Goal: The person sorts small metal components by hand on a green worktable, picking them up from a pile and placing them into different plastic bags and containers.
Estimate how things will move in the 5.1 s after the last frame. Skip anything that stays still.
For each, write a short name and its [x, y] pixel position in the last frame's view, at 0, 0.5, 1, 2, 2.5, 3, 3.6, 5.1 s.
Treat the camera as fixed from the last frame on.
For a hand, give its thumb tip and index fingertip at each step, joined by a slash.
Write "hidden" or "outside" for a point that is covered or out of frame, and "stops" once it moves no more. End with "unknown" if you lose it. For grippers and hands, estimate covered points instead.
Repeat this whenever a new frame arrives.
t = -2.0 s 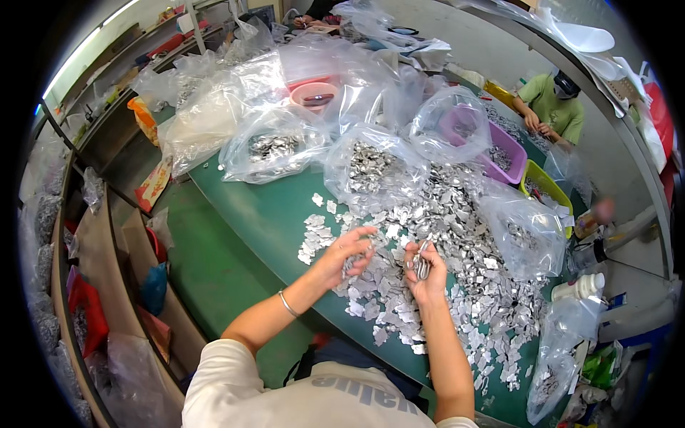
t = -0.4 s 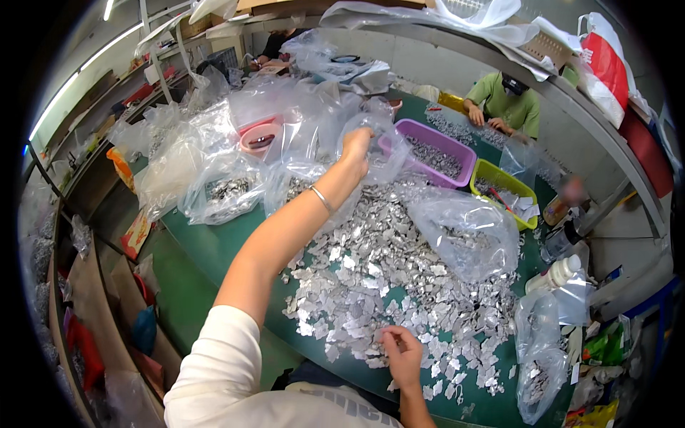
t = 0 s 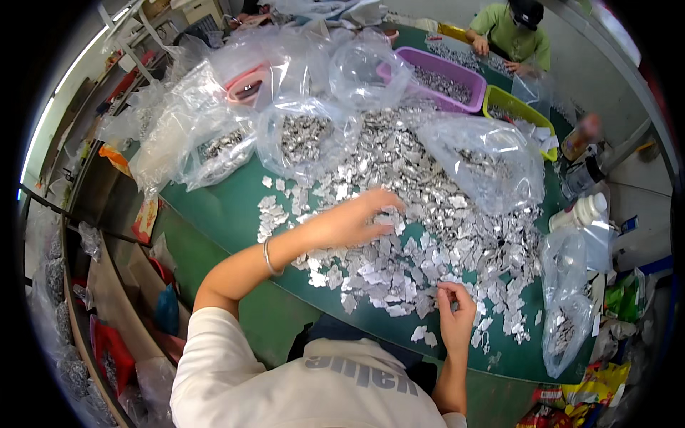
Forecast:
bunch of small silver metal parts: hidden hidden hidden [440, 256] [431, 254] [415, 243] hidden hidden
left hand: [388, 225]/[399, 205] [352, 276]/[367, 256] [338, 265]/[350, 250] [387, 265]/[397, 253] [386, 262]/[402, 253] [379, 261]/[389, 255] [372, 276]/[389, 269] [341, 266]/[336, 249]
right hand: [438, 292]/[438, 287] [419, 288]/[424, 274] [399, 272]/[404, 264] [423, 256]/[428, 248] [436, 240]/[435, 243] [402, 246]/[411, 239] [394, 300]/[398, 289] [379, 259]/[379, 243]

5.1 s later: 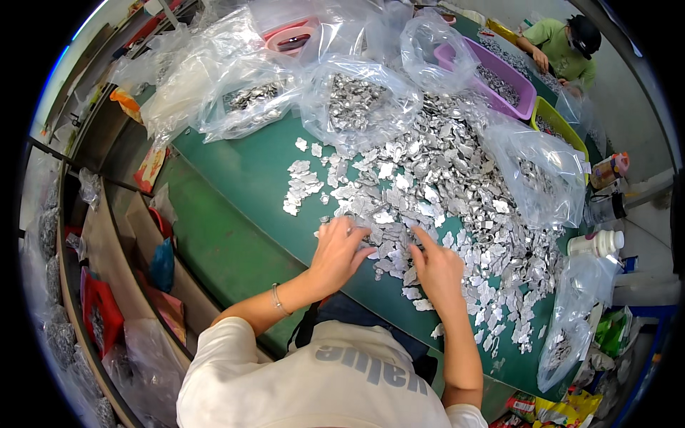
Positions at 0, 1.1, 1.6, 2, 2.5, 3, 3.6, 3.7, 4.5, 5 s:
bunch of small silver metal parts: hidden hidden hidden hidden hidden hidden [444, 226] [445, 230] [430, 242] [420, 249]
left hand: [371, 250]/[371, 231] [357, 239]/[357, 219] [355, 226]/[355, 205] [362, 212]/[365, 201] [380, 213]/[380, 202] [373, 227]/[375, 224] [361, 183]/[360, 171] [364, 187]/[364, 174] [356, 185]/[355, 181] [368, 208]/[376, 206]
right hand: [412, 249]/[415, 232] [414, 254]/[416, 238] [393, 244]/[388, 228] [401, 229]/[400, 216] [396, 221]/[398, 212] [400, 213]/[405, 209] [445, 207]/[441, 209] [444, 210]/[438, 210] [415, 222]/[408, 226] [440, 219]/[420, 221]

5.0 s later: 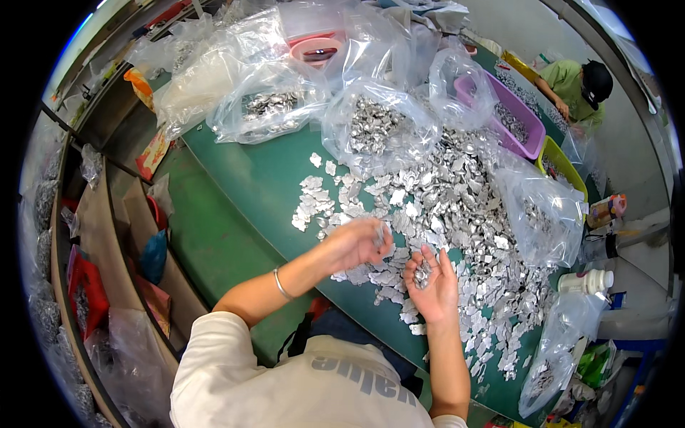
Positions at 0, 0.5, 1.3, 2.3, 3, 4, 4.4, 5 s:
bunch of small silver metal parts: [422, 276] [402, 292] [401, 274] hidden hidden hidden hidden hidden
left hand: [377, 232]/[385, 231] [399, 270]/[412, 276] [401, 260]/[416, 246] [353, 281]/[361, 249] [354, 264]/[358, 241] [387, 300]/[399, 287] [395, 281]/[395, 280] [396, 250]/[403, 238]
right hand: [443, 249]/[425, 249] [425, 288]/[413, 279] [400, 281]/[399, 261] [372, 296]/[370, 272] [374, 279]/[380, 253] [420, 299]/[425, 286] [429, 268]/[436, 266] [471, 276]/[467, 273]

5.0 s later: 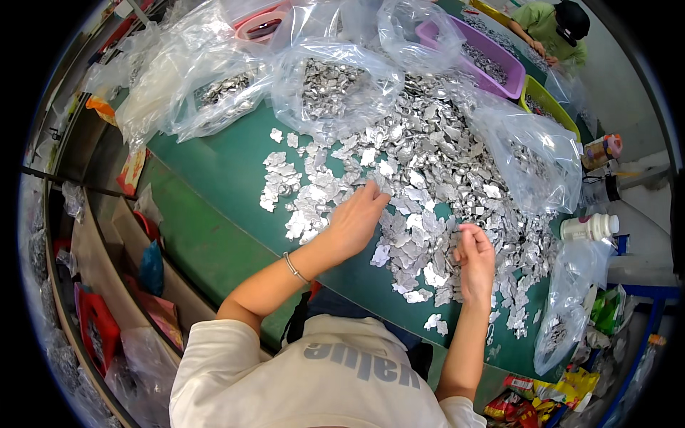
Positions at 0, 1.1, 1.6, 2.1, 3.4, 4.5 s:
left hand: [378, 214]/[383, 200] [378, 236]/[392, 233] [374, 260]/[379, 253] [384, 272]/[389, 262] [437, 280]/[439, 273] [463, 261]/[462, 256]
right hand: [463, 232]/[459, 229] [431, 238]/[421, 233] [407, 267]/[414, 256] [446, 267]/[445, 264] [455, 271]/[456, 278] [480, 293]/[485, 288]

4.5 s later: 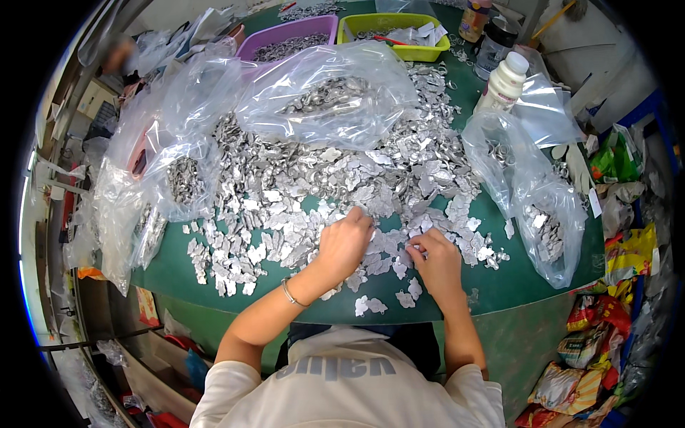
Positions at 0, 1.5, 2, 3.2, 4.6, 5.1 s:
small bunch of silver metal clasps: hidden [380, 223] [373, 243] [389, 245] [303, 247] [184, 117]
left hand: [372, 230]/[368, 227] [391, 223]/[393, 221] [386, 223]/[397, 232] [397, 229]/[397, 239] [301, 227]/[308, 226] [179, 104]/[187, 96]
right hand: [414, 249]/[415, 241] [429, 241]/[429, 238] [487, 247]/[494, 239] [476, 258]/[479, 257] [388, 262]/[388, 251] [382, 254]/[383, 244]

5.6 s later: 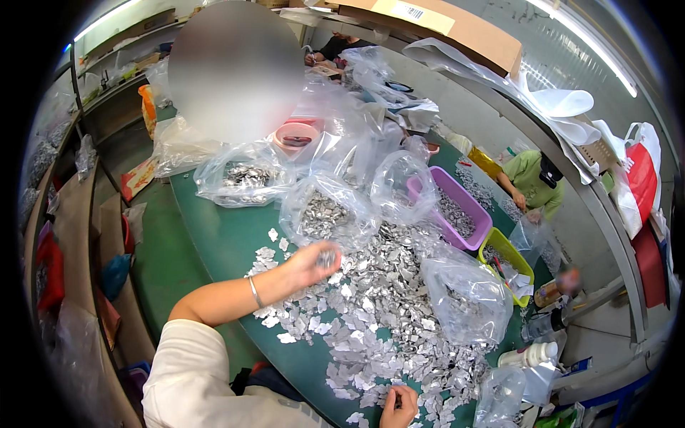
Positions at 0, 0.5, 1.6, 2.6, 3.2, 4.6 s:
left hand: [335, 239]/[338, 240] [327, 309]/[338, 295] [308, 360]/[316, 351] [354, 357]/[374, 346] [310, 388]/[333, 379] [378, 380]/[393, 369]
right hand: [392, 394]/[393, 389] [364, 398]/[376, 388] [343, 394]/[363, 375] [379, 365]/[388, 358] [332, 410]/[352, 389] [401, 387]/[411, 380]

